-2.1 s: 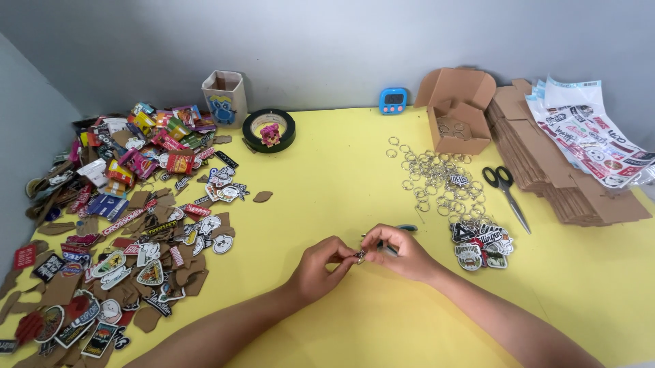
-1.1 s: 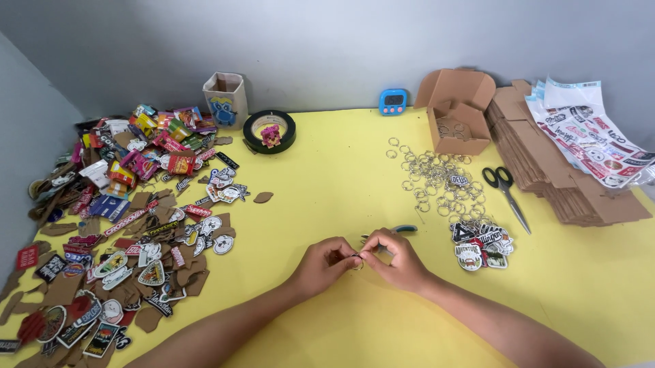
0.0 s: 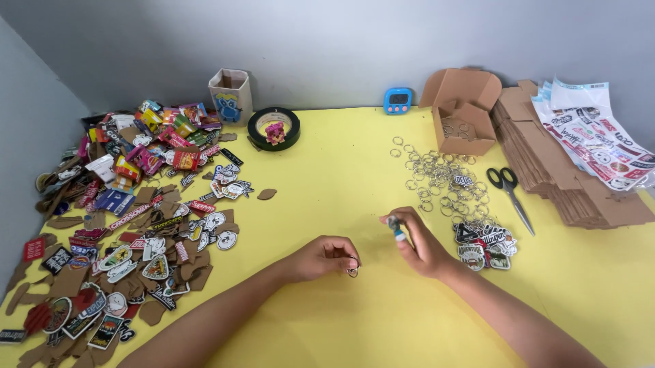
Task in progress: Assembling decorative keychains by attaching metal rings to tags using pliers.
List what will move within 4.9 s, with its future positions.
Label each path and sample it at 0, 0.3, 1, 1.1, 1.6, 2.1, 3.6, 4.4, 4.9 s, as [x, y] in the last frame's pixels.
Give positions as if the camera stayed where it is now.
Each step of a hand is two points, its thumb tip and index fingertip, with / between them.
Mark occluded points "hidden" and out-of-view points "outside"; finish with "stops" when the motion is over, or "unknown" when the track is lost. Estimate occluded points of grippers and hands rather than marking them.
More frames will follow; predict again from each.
teal-handled pliers: [397, 231] [376, 252] [376, 262] [376, 262] [376, 262] [375, 262] [375, 265] [373, 242] [376, 243]
black-and-white tag with key ring: [353, 267] [351, 270] [353, 273] [353, 273] [353, 271] [353, 271] [352, 273] [352, 254] [354, 260]
left hand: [358, 265]/[358, 262] [357, 270]/[357, 268] [358, 276]/[357, 275] [358, 275]/[356, 274] [359, 274]/[357, 272] [358, 273]/[357, 272] [357, 275]/[356, 272] [355, 253]/[352, 250] [357, 255]/[355, 252]
right hand: [399, 241]/[387, 221] [386, 250]/[374, 239] [379, 264]/[373, 254] [379, 264]/[373, 254] [378, 263]/[370, 250] [379, 258]/[371, 254] [380, 258]/[370, 254] [370, 255]/[368, 227] [361, 262]/[361, 263]

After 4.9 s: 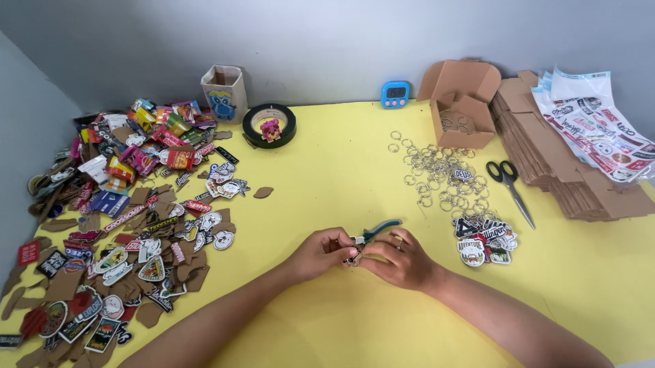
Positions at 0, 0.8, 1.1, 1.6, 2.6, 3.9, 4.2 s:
black-and-white tag with key ring: [353, 259] [449, 216] [490, 237] stops
left hand: [355, 253]/[354, 250] [359, 262]/[358, 257] [356, 257]/[357, 261] [220, 214]/[226, 212] [157, 241]/[172, 223] [183, 245]/[189, 237] [162, 222]/[170, 229]
right hand: [360, 260]/[360, 262] [446, 210]/[442, 211] [476, 209]/[472, 204] [357, 324]/[351, 325] [352, 322]/[349, 325] stops

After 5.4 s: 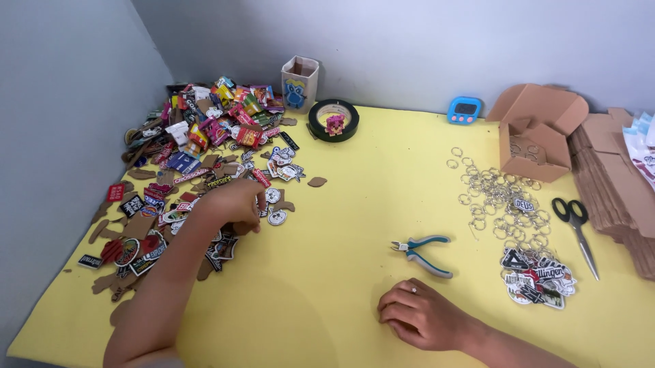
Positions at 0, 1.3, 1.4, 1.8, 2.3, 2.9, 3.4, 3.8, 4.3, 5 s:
colorful arched tag: hidden [378, 255] [377, 255] [378, 256] [398, 245] [409, 251] stops
thin metal pin: [474, 234] hidden hidden hidden [463, 226] hidden hidden hidden hidden hidden
left hand: [256, 232]/[260, 212] [378, 259]/[377, 248] [377, 258]/[377, 248] [376, 260]/[374, 251] [396, 248]/[394, 241] [406, 249]/[403, 252] [407, 256]/[397, 255] stops
right hand: [388, 319]/[384, 321] [435, 244]/[433, 231] [469, 233]/[467, 223] [475, 236]/[479, 235] [465, 233]/[459, 227] [428, 262]/[423, 262] [420, 261]/[426, 262] [418, 261]/[427, 264] [418, 260]/[429, 267] [415, 256]/[426, 270]

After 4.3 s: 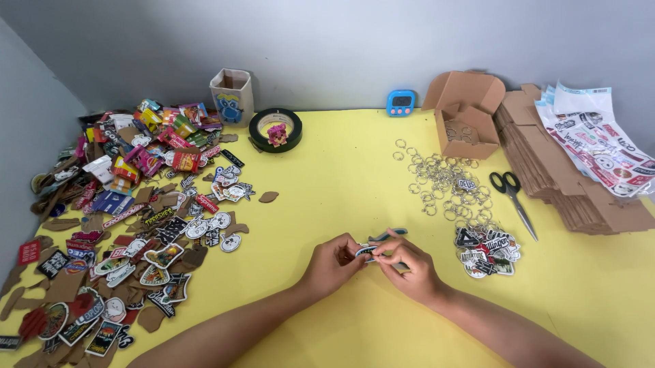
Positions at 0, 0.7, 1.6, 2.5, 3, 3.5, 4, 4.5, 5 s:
left hand: [367, 257]/[354, 261] [368, 256]/[355, 263] [366, 250]/[365, 247] [364, 253]/[359, 251] [367, 256]/[359, 254] [367, 259]/[359, 257] [364, 256]/[357, 256] stops
right hand: [377, 261]/[389, 266] [374, 257]/[386, 269] [377, 246]/[380, 234] [374, 251]/[372, 251] [373, 252]/[373, 251] [371, 253]/[371, 253] [374, 245]/[380, 246] [377, 244]/[382, 246] [372, 249]/[374, 248]

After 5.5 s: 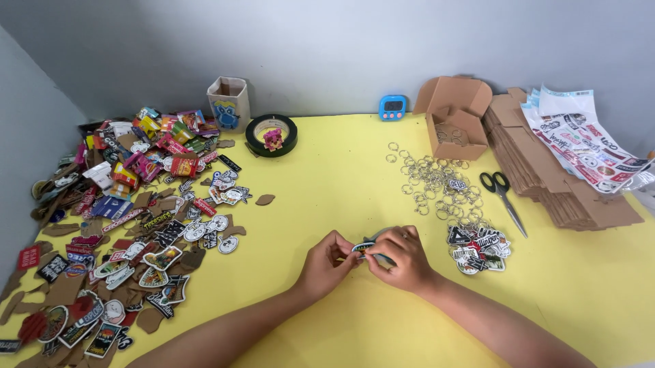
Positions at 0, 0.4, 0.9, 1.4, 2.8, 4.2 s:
left hand: [359, 254]/[352, 255] [361, 257]/[353, 252] [361, 257]/[353, 256] [360, 254]/[352, 255] [351, 244]/[363, 237] [358, 253]/[351, 251]
right hand: [367, 252]/[371, 253] [366, 254]/[367, 255] [373, 243]/[376, 246] [366, 253]/[369, 254] [366, 268]/[367, 266] [369, 253]/[369, 254]

